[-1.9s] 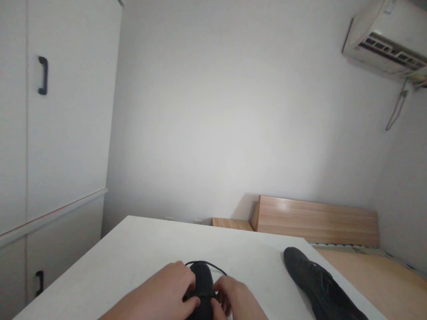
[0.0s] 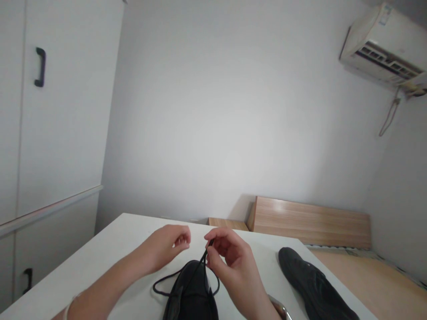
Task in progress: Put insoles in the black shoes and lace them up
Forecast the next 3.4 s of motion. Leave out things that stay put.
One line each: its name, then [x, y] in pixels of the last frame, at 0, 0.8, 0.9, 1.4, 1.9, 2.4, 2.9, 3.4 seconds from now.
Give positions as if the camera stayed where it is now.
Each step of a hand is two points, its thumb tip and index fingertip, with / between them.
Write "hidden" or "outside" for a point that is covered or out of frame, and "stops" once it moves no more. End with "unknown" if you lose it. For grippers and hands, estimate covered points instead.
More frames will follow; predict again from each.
black shoelace: [199, 266] [201, 257] [203, 256] [220, 261] [236, 247] [215, 220] [225, 224] [213, 228]
left hand: [186, 247]/[188, 249] [190, 247]/[190, 247] [196, 245]/[194, 243] [206, 264]/[207, 255] unknown
right hand: [205, 248]/[204, 240] [214, 247]/[211, 249] [218, 244]/[214, 247] [252, 245]/[251, 248] [278, 216]/[290, 218] [243, 169]/[238, 170] [262, 169]/[259, 167] [239, 191]/[229, 190]

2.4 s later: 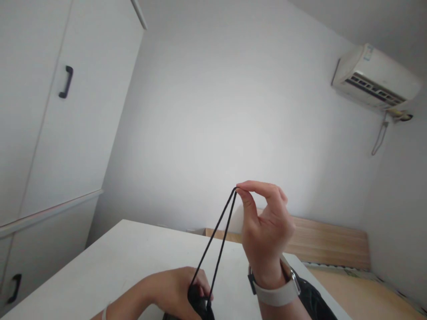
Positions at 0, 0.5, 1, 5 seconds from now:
black shoelace: [222, 231] [230, 235] [223, 237] [198, 300]
left hand: outside/[210, 305] outside/[217, 273] [235, 218]/[236, 222] [180, 314]/outside
right hand: [245, 188]/[241, 190] [260, 190]/[258, 189] [243, 209]/[237, 209] unknown

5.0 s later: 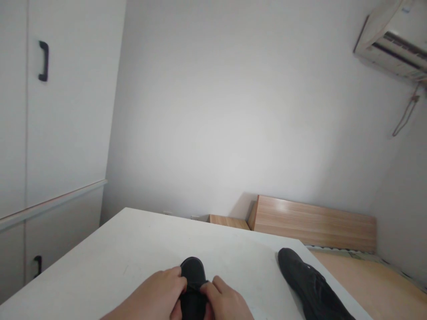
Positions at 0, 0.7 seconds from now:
black shoelace: [194, 287] [207, 282]
left hand: [175, 302]/[186, 308] [189, 250]/[188, 257]

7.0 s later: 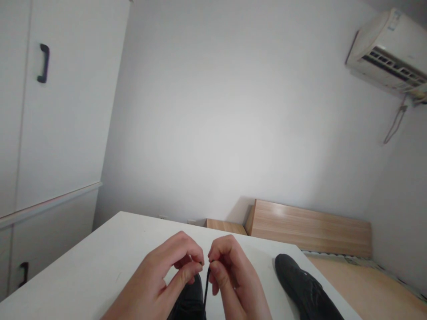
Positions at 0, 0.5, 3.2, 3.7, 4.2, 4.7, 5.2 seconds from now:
black shoelace: [206, 290] [201, 282] hidden hidden [191, 306] [200, 292] [203, 286]
left hand: [202, 261]/[200, 277] [207, 268]/[206, 265] unknown

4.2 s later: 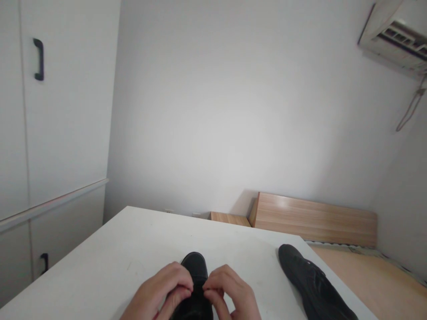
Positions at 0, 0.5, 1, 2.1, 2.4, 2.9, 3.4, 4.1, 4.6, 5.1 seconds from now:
black shoelace: [197, 292] [205, 280] [208, 274] [209, 291] [203, 292] [199, 296] [198, 280] [206, 295] [206, 286] [201, 292]
right hand: [208, 292]/[202, 296] [207, 262]/[205, 265] [211, 262]/[208, 266] [203, 289]/[195, 284] [202, 288]/[194, 287] [227, 297]/[217, 294] [199, 286]/[195, 290] [217, 273]/[219, 277] [206, 298]/[200, 304] [208, 295]/[203, 298]

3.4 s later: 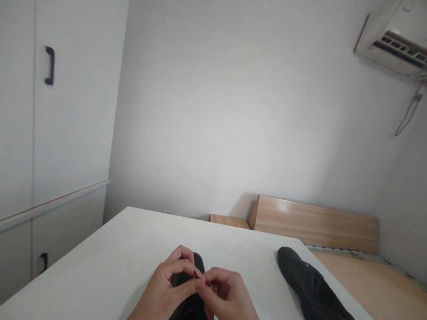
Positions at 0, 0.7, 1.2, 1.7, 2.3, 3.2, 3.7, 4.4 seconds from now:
black shoelace: [196, 277] [203, 293] [203, 284] [199, 289] [202, 300] [202, 290] [199, 297] [196, 295]
left hand: [206, 280]/[202, 283] [197, 301]/[190, 308] [204, 306]/[203, 310] [202, 288]/[200, 308] [193, 309]/[196, 303] [194, 301]/[200, 313] [188, 302]/[193, 313] [170, 273]/[174, 266]
right hand: [196, 283]/[193, 289] [215, 273]/[216, 276] [203, 295]/[198, 301] [206, 293]/[200, 295] [210, 312]/outside [203, 294]/[200, 304] [212, 297]/[206, 303] [240, 274]/[253, 251]

